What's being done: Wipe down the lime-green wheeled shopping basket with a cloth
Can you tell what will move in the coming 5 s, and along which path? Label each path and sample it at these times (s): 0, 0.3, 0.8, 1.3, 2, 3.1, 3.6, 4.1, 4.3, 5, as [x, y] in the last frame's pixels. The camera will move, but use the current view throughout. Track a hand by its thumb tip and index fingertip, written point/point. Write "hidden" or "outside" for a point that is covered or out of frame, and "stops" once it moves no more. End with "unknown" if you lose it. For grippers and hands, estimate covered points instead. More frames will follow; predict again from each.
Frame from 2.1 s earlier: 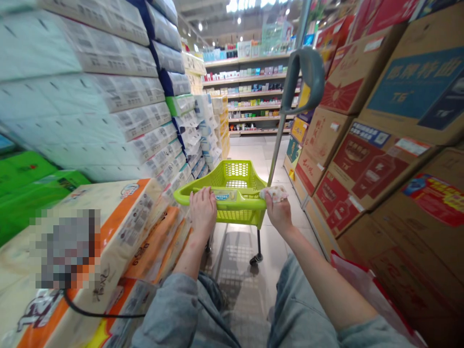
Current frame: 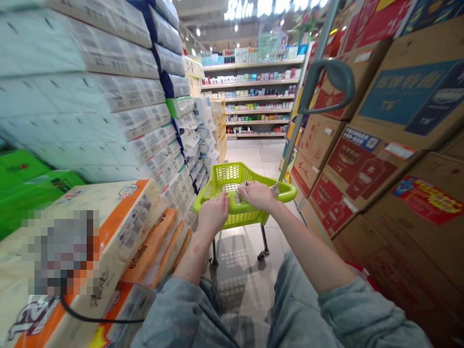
lime-green wheeled shopping basket: [236, 195] [236, 195] [241, 193] [242, 190] [247, 190] [245, 195] stops
patterned wiping cloth: [245, 189] [245, 191] [264, 186] [258, 206] [271, 211] [270, 193] [256, 196] [253, 203] [248, 206] [253, 207]
left hand: [227, 199]/[225, 197] [224, 199]/[219, 209] [231, 201]/[226, 211] [232, 200]/[227, 209] [245, 201]/[238, 209] [237, 202]/[238, 204] [228, 201]/[234, 202] unknown
right hand: [239, 188]/[243, 194] [241, 191]/[243, 194] [232, 193]/[237, 200] [241, 221]/[240, 205] [264, 212]/[264, 204] [266, 192]/[265, 197] [252, 207]/[250, 203] [243, 205]/[246, 208] [244, 210]/[245, 205] [252, 211]/[251, 212]

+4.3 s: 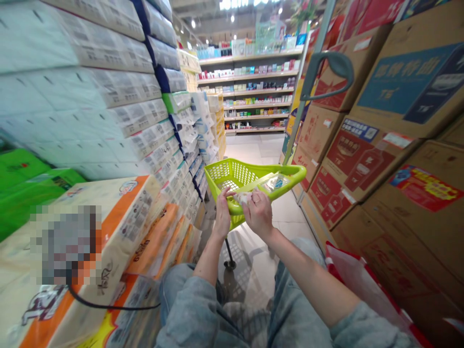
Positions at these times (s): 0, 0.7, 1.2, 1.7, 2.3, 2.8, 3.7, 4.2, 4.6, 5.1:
lime-green wheeled shopping basket: [239, 188] [241, 188] [243, 187] [241, 189] [239, 194] [235, 198] [234, 199] [232, 199] [232, 201] [235, 198]
patterned wiping cloth: [246, 198] [251, 199] [257, 197] [261, 200] [280, 194] [267, 202] [267, 199] [272, 189] [271, 185] [270, 181]
left hand: [222, 197]/[229, 189] [230, 201]/[236, 193] [241, 204]/[247, 200] [248, 208]/[253, 201] [253, 201]/[258, 202] [258, 202]/[262, 203] [257, 200]/[262, 199] [257, 203]/[261, 199] [263, 208]/[265, 204] [259, 200]/[254, 211]
right hand: [243, 202]/[243, 197] [250, 203]/[250, 204] [258, 199]/[257, 199] [264, 198]/[265, 206] [285, 195]/[280, 198] [273, 203]/[269, 197] [270, 193]/[272, 200] [266, 186]/[269, 175] unknown

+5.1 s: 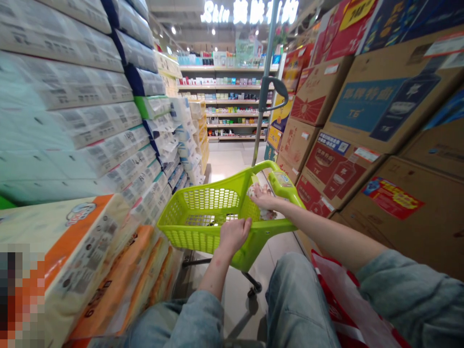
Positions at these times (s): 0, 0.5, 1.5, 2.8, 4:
lime-green wheeled shopping basket: [222, 217] [222, 213] [224, 218] [228, 215] [232, 214]
patterned wiping cloth: [258, 195] [253, 182] [257, 194] [274, 224] [270, 227]
left hand: [248, 219]/[243, 230] [246, 215]/[241, 227] [252, 217]/[247, 228] [253, 214]/[248, 225] [248, 215]/[249, 221]
right hand: [253, 198]/[257, 184] [257, 197]/[254, 183] [270, 214]/[260, 203] [285, 232]/[281, 224] [272, 233]/[272, 230]

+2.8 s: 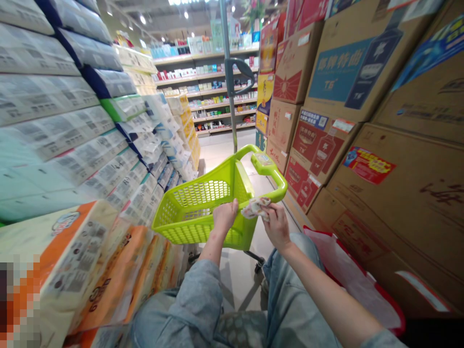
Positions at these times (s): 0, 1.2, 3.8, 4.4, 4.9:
patterned wiping cloth: [255, 207] [254, 210] [256, 220] [254, 217] [252, 215]
right hand: [265, 212]/[262, 206] [256, 216]/[256, 213] [253, 219]/[252, 212] unknown

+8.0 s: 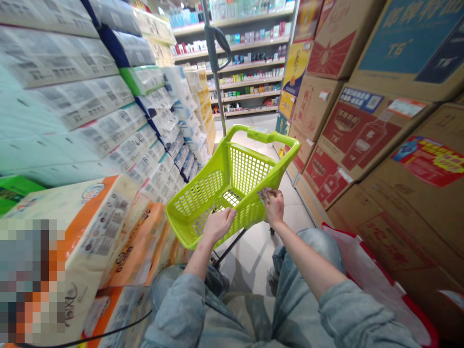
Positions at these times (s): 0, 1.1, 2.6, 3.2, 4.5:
patterned wiping cloth: [266, 195] [267, 200] [250, 191] [233, 207] [252, 206]
left hand: [235, 211]/[231, 218] [236, 210]/[231, 217] [220, 209]/[226, 218] [222, 210]/[226, 218] [227, 210]/[229, 218]
right hand: [265, 196]/[261, 193] [267, 202]/[265, 196] [254, 193]/[250, 185] [238, 207]/[231, 202] [254, 205]/[253, 200]

